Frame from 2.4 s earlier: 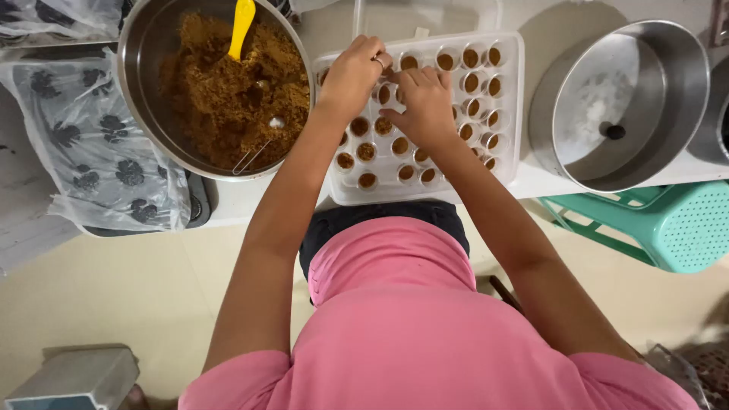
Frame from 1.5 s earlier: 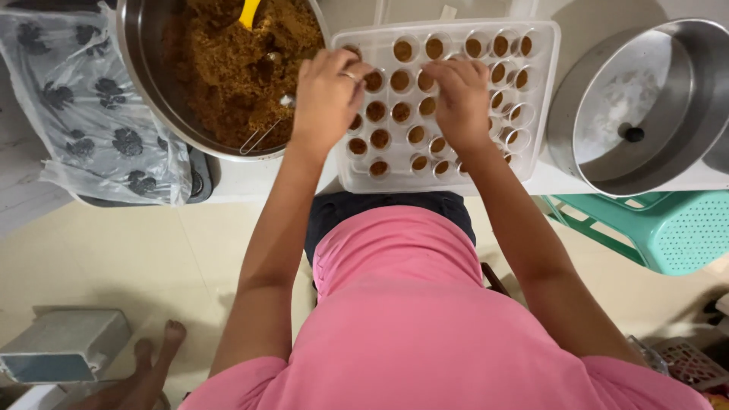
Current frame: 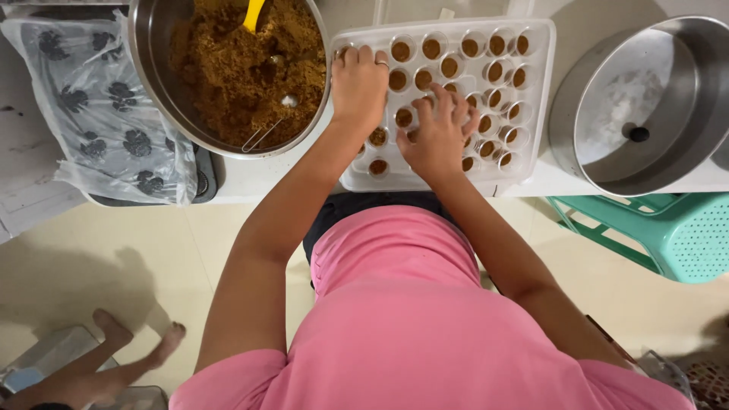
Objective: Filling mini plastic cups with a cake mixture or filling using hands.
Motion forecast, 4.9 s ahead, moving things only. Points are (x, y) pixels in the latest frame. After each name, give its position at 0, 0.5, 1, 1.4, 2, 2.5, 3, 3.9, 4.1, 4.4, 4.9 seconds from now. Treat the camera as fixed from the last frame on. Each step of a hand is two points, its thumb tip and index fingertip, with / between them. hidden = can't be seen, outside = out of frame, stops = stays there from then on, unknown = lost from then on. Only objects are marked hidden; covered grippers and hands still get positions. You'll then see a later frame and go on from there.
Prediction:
mini clear plastic cup with brown crumbs: hidden (437, 125) (426, 115) (425, 123) (417, 133) (428, 142) (435, 152) (432, 120) (430, 112) (435, 118) (432, 124)
mini clear plastic cup with brown crumbs: hidden hidden (378, 106) (392, 119) (386, 130) (397, 145) (406, 151) (411, 110) (412, 105) (416, 105) (410, 103)
left hand: (372, 86)/(375, 60) (374, 92)/(377, 51) (404, 133)/(391, 66) (405, 141)/(393, 69) (410, 140)/(352, 48) (416, 161)/(390, 60) (426, 169)/(415, 66) (434, 131)/(443, 93) (441, 123)/(444, 87) (437, 132)/(449, 96) (424, 127)/(440, 95)
right hand: (402, 131)/(415, 106) (429, 141)/(454, 114) (424, 133)/(445, 95) (420, 140)/(436, 96) (404, 157)/(402, 109) (435, 170)/(423, 112) (455, 177)/(440, 129) (444, 148)/(433, 95) (445, 140)/(428, 85) (453, 142)/(425, 92) (443, 152)/(406, 104)

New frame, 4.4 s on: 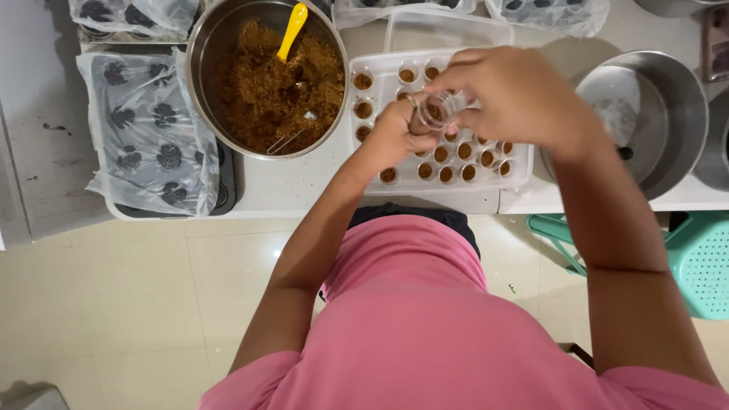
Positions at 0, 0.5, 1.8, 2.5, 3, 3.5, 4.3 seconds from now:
mini clear plastic cup with brown crumbs: (436, 110) (434, 109) (433, 116) (432, 120) (426, 111) (454, 118) (433, 135)
mini clear plastic cup with brown crumbs: (420, 120) (416, 116) (418, 124) (416, 131) (413, 120) (422, 125) (420, 141)
left hand: (439, 141)/(447, 112) (428, 135)/(439, 108) (431, 143)/(432, 125) (433, 150)/(434, 136) (442, 129)/(429, 96) (447, 146)/(438, 111) (444, 164)/(447, 150)
right hand: (451, 130)/(427, 91) (444, 133)/(414, 94) (452, 127)/(417, 97) (452, 116)/(414, 103) (444, 123)/(409, 90) (468, 140)/(439, 98) (454, 150)/(424, 120)

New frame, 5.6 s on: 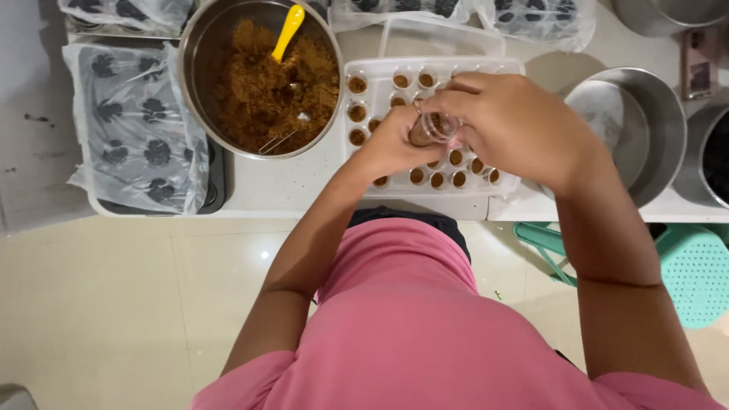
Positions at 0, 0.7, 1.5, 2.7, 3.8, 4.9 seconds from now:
mini clear plastic cup with brown crumbs: (440, 123) (496, 90) (427, 107) hidden hidden hidden
mini clear plastic cup with brown crumbs: (423, 131) (399, 91) (431, 97) (427, 108) (430, 111) hidden
left hand: (446, 152)/(454, 128) (401, 99)/(419, 94) (434, 127)/(450, 62) (457, 126)/(459, 96) (453, 119)/(453, 98) (444, 126)/(464, 116)
right hand: (453, 136)/(425, 105) (484, 105)/(483, 64) (418, 123)/(438, 63) (454, 116)/(412, 106) (446, 116)/(413, 117) (438, 101)/(409, 88)

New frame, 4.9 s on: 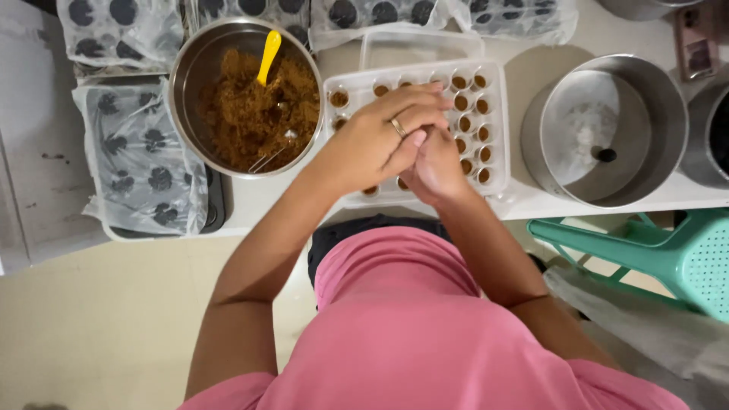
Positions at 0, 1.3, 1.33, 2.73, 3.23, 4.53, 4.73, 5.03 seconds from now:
mini clear plastic cup with brown crumbs: hidden (392, 123) (390, 126) (435, 140) (428, 141) (411, 144) (414, 143) (418, 142)
left hand: (421, 131)/(440, 121) (409, 119)/(410, 110) (410, 119)/(411, 110) (464, 148)/(460, 110) (436, 155)/(446, 116) (443, 112)/(437, 68) (453, 146)/(433, 142) (453, 142)/(439, 142)

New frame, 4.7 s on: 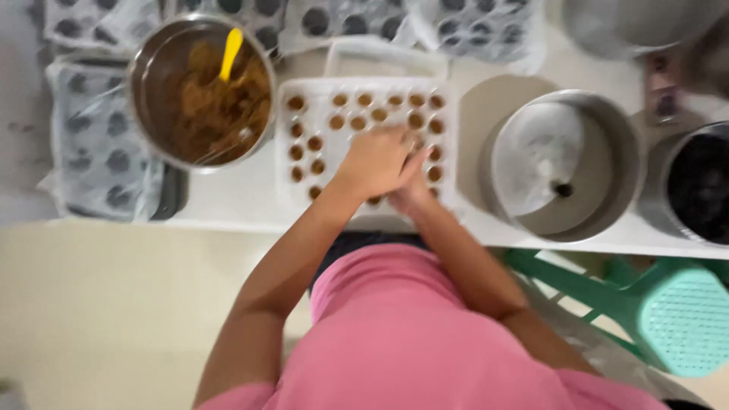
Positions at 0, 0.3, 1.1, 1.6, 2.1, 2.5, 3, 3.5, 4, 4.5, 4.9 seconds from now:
mini clear plastic cup with brown crumbs: hidden hidden hidden hidden hidden (328, 160) (325, 157) (360, 137) (350, 168) (337, 161) (327, 156)
mini clear plastic cup with brown crumbs: (391, 151) (393, 151) (402, 149) (352, 165) (338, 164) (345, 162) (335, 160) (308, 127) (331, 161) (310, 164) (319, 161)
left hand: (426, 158)/(408, 152) (425, 155)/(415, 152) (395, 181)/(390, 127) (359, 178)/(356, 140) (348, 184)/(348, 143) (346, 182)/(347, 141) (341, 176)/(343, 139) (324, 149)/(311, 96) (333, 190)/(343, 147) (312, 136)/(311, 70) (333, 154)/(349, 163)
right hand: (404, 141)/(378, 130) (399, 151)/(373, 161) (401, 131)/(387, 146) (360, 194)/(322, 148) (345, 185)/(306, 148) (343, 182)/(310, 143) (327, 184)/(318, 144) (344, 148)/(333, 106) (321, 186)/(411, 102) (294, 174)/(359, 96) (294, 169)/(354, 110)

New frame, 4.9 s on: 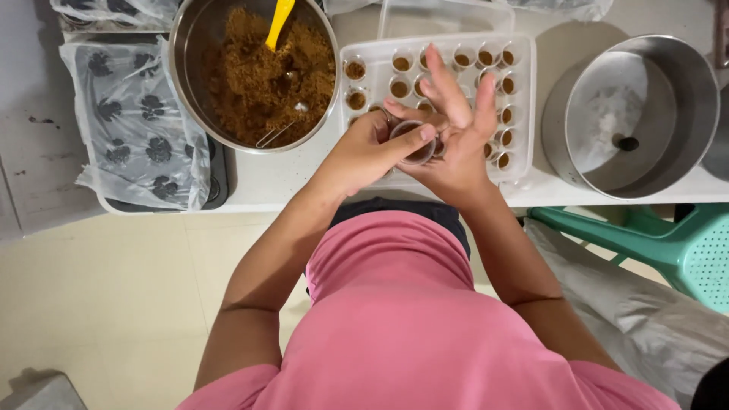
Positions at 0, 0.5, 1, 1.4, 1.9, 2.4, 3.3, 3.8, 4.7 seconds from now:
mini clear plastic cup with brown crumbs: (426, 135) (414, 128) (447, 119) (437, 119) (457, 77) (426, 98) hidden hidden hidden
mini clear plastic cup with brown crumbs: (413, 141) (406, 135) (427, 127) (414, 118) (418, 83) (370, 102) hidden hidden hidden
left hand: (428, 132)/(431, 141) (400, 107)/(421, 136) (446, 157)/(451, 105) (453, 135)/(435, 110) (430, 113)/(422, 63) (377, 117)/(369, 83) (401, 160)/(417, 139) (401, 165)/(413, 156) (375, 135)/(378, 129)
right hand: (381, 150)/(492, 82) (416, 150)/(400, 100) (462, 144)/(423, 100) (429, 151)/(409, 96) (439, 100)/(440, 55) (416, 127)/(411, 101) (453, 126)/(459, 102) (449, 150)/(458, 127) (435, 154)/(445, 140)

